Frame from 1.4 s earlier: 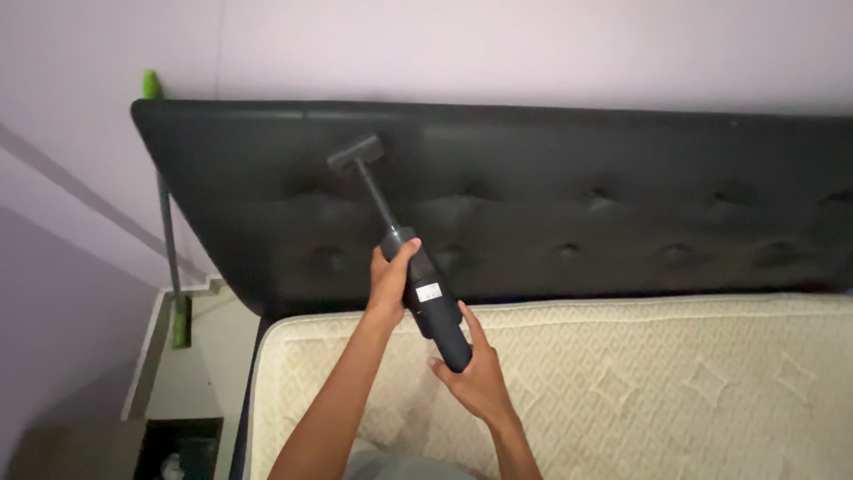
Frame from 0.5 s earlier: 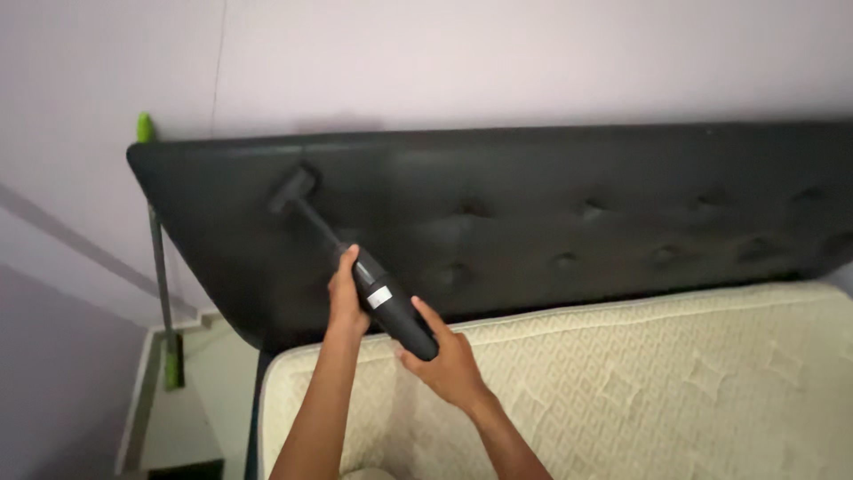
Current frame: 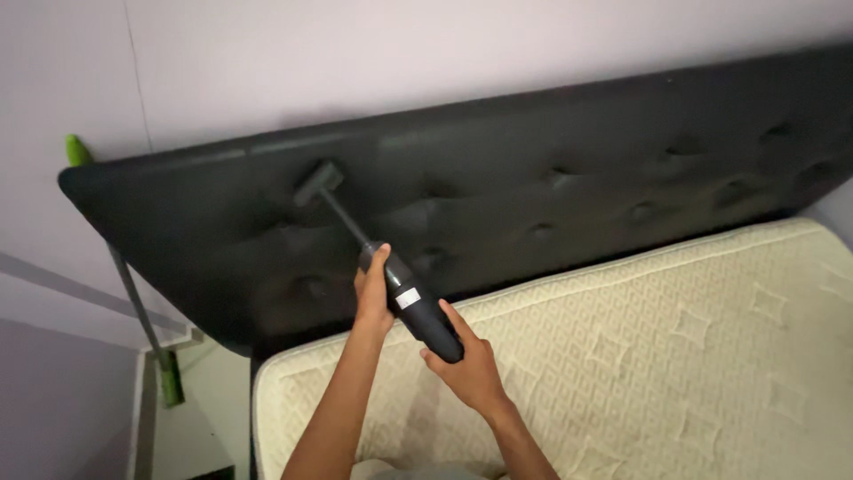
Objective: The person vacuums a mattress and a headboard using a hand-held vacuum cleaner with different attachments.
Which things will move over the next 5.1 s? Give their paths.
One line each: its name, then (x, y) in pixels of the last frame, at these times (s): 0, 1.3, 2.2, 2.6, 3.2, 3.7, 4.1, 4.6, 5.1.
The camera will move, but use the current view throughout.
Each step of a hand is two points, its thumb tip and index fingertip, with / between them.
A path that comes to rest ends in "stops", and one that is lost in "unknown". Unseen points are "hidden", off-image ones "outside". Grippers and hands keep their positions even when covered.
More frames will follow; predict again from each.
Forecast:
black hand-held vacuum cleaner: (399, 283) (446, 287) (470, 308) (467, 340) (349, 343) (327, 325) (369, 324) (278, 351) (326, 361)
left hand: (383, 248)/(385, 251) (454, 261)/(438, 260) (478, 287)/(451, 277) (475, 320)/(454, 318) (336, 321)/(335, 323) (294, 297)/(298, 306) (344, 296)/(346, 305) (251, 326)/(265, 330) (311, 337)/(328, 351)
right hand: (422, 351)/(443, 298) (440, 356)/(444, 357) (464, 378)/(466, 377) (465, 410)/(470, 410) (384, 390)/(392, 375) (368, 359)/(369, 347) (408, 361)/(415, 349) (312, 399)/(325, 373) (343, 414)/(359, 382)

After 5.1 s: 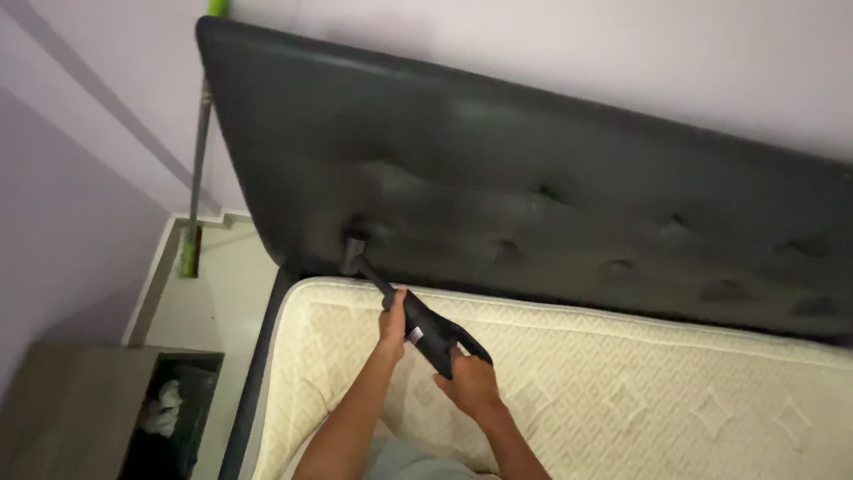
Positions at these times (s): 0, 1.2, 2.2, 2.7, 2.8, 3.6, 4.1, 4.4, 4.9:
black hand-held vacuum cleaner: (417, 319) (461, 335) (482, 336) (490, 328) (500, 327) (522, 338) (531, 337) (540, 342) (545, 342)
left hand: (403, 290)/(408, 306) (442, 302)/(435, 320) (466, 303)/(461, 318) (480, 294)/(472, 304) (492, 294)/(484, 305) (521, 304)/(509, 314) (528, 302)/(515, 314) (544, 306)/(530, 317) (545, 310)/(532, 321)
right hand: (436, 378)/(453, 352) (489, 394)/(503, 371) (512, 396)/(524, 378) (509, 392)/(525, 384) (519, 388)/(534, 386) (533, 397)/(549, 385) (544, 396)/(557, 395) (548, 402)/(563, 400) (555, 404)/(568, 405)

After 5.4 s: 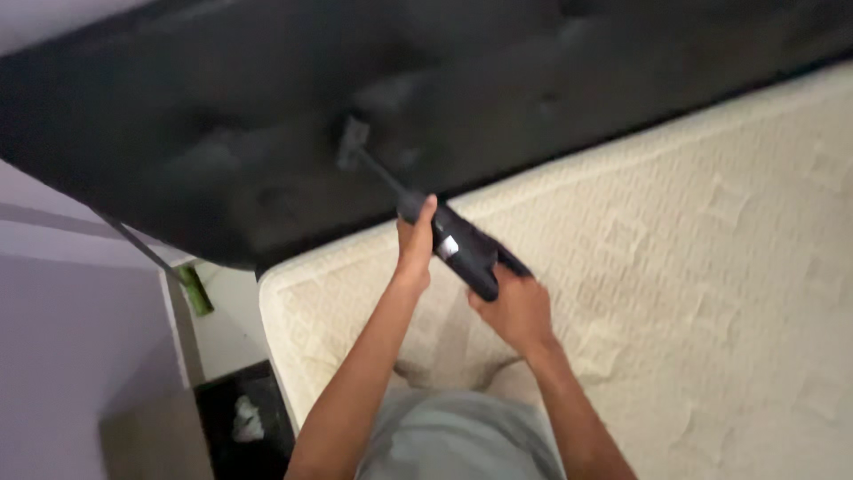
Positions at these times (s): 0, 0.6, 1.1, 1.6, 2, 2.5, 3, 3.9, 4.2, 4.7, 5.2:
black hand-held vacuum cleaner: (445, 229) (468, 220) (522, 222) (555, 244) (570, 303) (552, 324) (554, 328) (520, 332) (495, 309) (480, 265) (472, 201)
left hand: (431, 198)/(426, 201) (457, 191)/(438, 187) (523, 195)/(492, 184) (582, 262)/(535, 205) (595, 342)/(565, 270) (573, 372)/(569, 311) (566, 370)/(565, 298) (530, 366)/(507, 299) (481, 310)/(474, 295) (458, 259)/(463, 258) (470, 186)/(448, 170)
right hand: (472, 290)/(490, 277) (484, 302)/(517, 295) (526, 307)/(559, 308) (535, 324)/(559, 323) (543, 336)/(550, 319) (555, 339)/(566, 324) (574, 345)/(593, 329) (577, 350)/(597, 325) (557, 367)/(564, 346) (523, 351)/(531, 331) (492, 287)/(510, 268)

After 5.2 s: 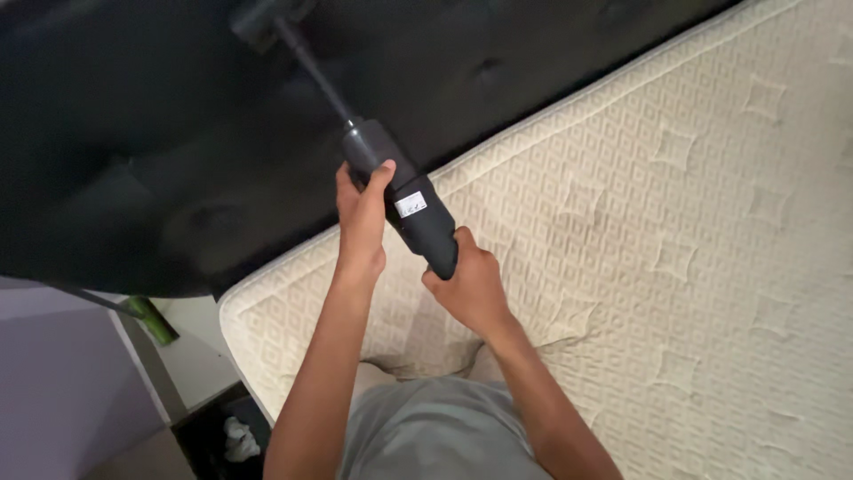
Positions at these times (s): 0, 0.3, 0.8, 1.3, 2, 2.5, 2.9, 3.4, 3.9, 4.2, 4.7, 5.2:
black hand-held vacuum cleaner: (395, 180) (384, 175) (402, 202) (410, 193) (400, 143) (431, 235) (453, 266) (459, 265) (444, 283) (437, 267) (418, 180) (415, 162)
left hand: (386, 164)/(366, 151) (374, 120)/(334, 120) (403, 158)/(338, 147) (416, 148)/(381, 141) (408, 92)/(381, 96) (444, 196)/(402, 192) (456, 240)/(411, 237) (459, 236)/(419, 243) (444, 251)/(408, 261) (438, 235)/(422, 245) (404, 139)/(398, 136) (413, 95)/(404, 101)
right hand: (432, 268)/(448, 245) (413, 257)/(432, 234) (424, 272)/(440, 256) (424, 271)/(441, 257) (410, 217)/(423, 206) (431, 288)/(445, 285) (472, 324)/(482, 318) (486, 322)/(498, 315) (460, 344)/(483, 333) (455, 330)/(475, 324) (438, 240)/(446, 226) (411, 223)/(420, 218)

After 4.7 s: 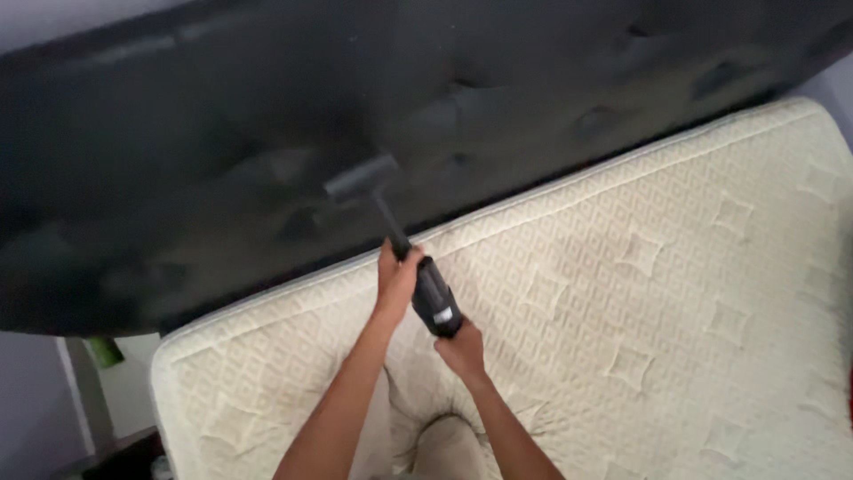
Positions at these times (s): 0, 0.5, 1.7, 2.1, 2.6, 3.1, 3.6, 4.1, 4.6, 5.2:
black hand-held vacuum cleaner: (428, 287) (427, 270) (440, 247) (468, 253) (449, 246) (442, 227) (453, 218) (456, 236) (455, 259) (458, 254)
left hand: (422, 254)/(416, 250) (433, 215)/(422, 215) (455, 198)/(444, 197) (473, 204)/(457, 211) (435, 199)/(434, 213) (432, 174)/(429, 179) (451, 159)/(438, 157) (456, 177)/(442, 178) (452, 204)/(440, 218) (460, 195)/(445, 197)
right hand: (440, 342)/(448, 327) (417, 324)/(424, 319) (424, 308)/(429, 310) (464, 324)/(469, 323) (466, 310)/(483, 295) (448, 297)/(467, 289) (449, 286)/(469, 283) (454, 301)/(467, 296) (455, 321)/(468, 318) (450, 312)/(460, 311)

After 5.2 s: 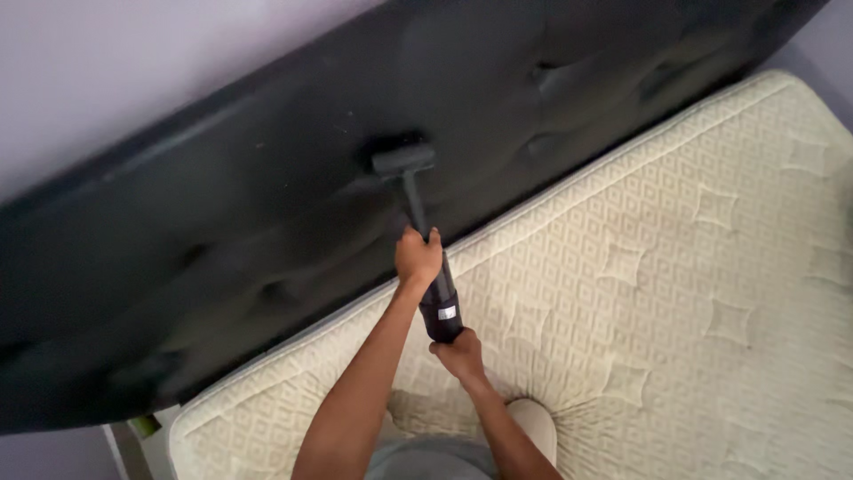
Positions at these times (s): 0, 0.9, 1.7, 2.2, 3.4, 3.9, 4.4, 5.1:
black hand-held vacuum cleaner: (437, 285) (449, 221) (451, 236) (465, 198) (475, 234) (490, 206) (416, 256) (479, 218)
left hand: (433, 227)/(420, 230) (453, 156)/(435, 156) (460, 179)/(445, 188) (478, 142)/(462, 148) (500, 194)/(473, 180) (513, 198)/(492, 167) (437, 247)/(414, 216) (497, 216)/(471, 193)
right hand: (434, 345)/(445, 343) (439, 280)/(450, 280) (441, 294)/(451, 297) (443, 260)/(451, 270) (446, 285)/(444, 290) (451, 253)/(458, 256) (376, 316)/(375, 320) (438, 270)/(438, 274)

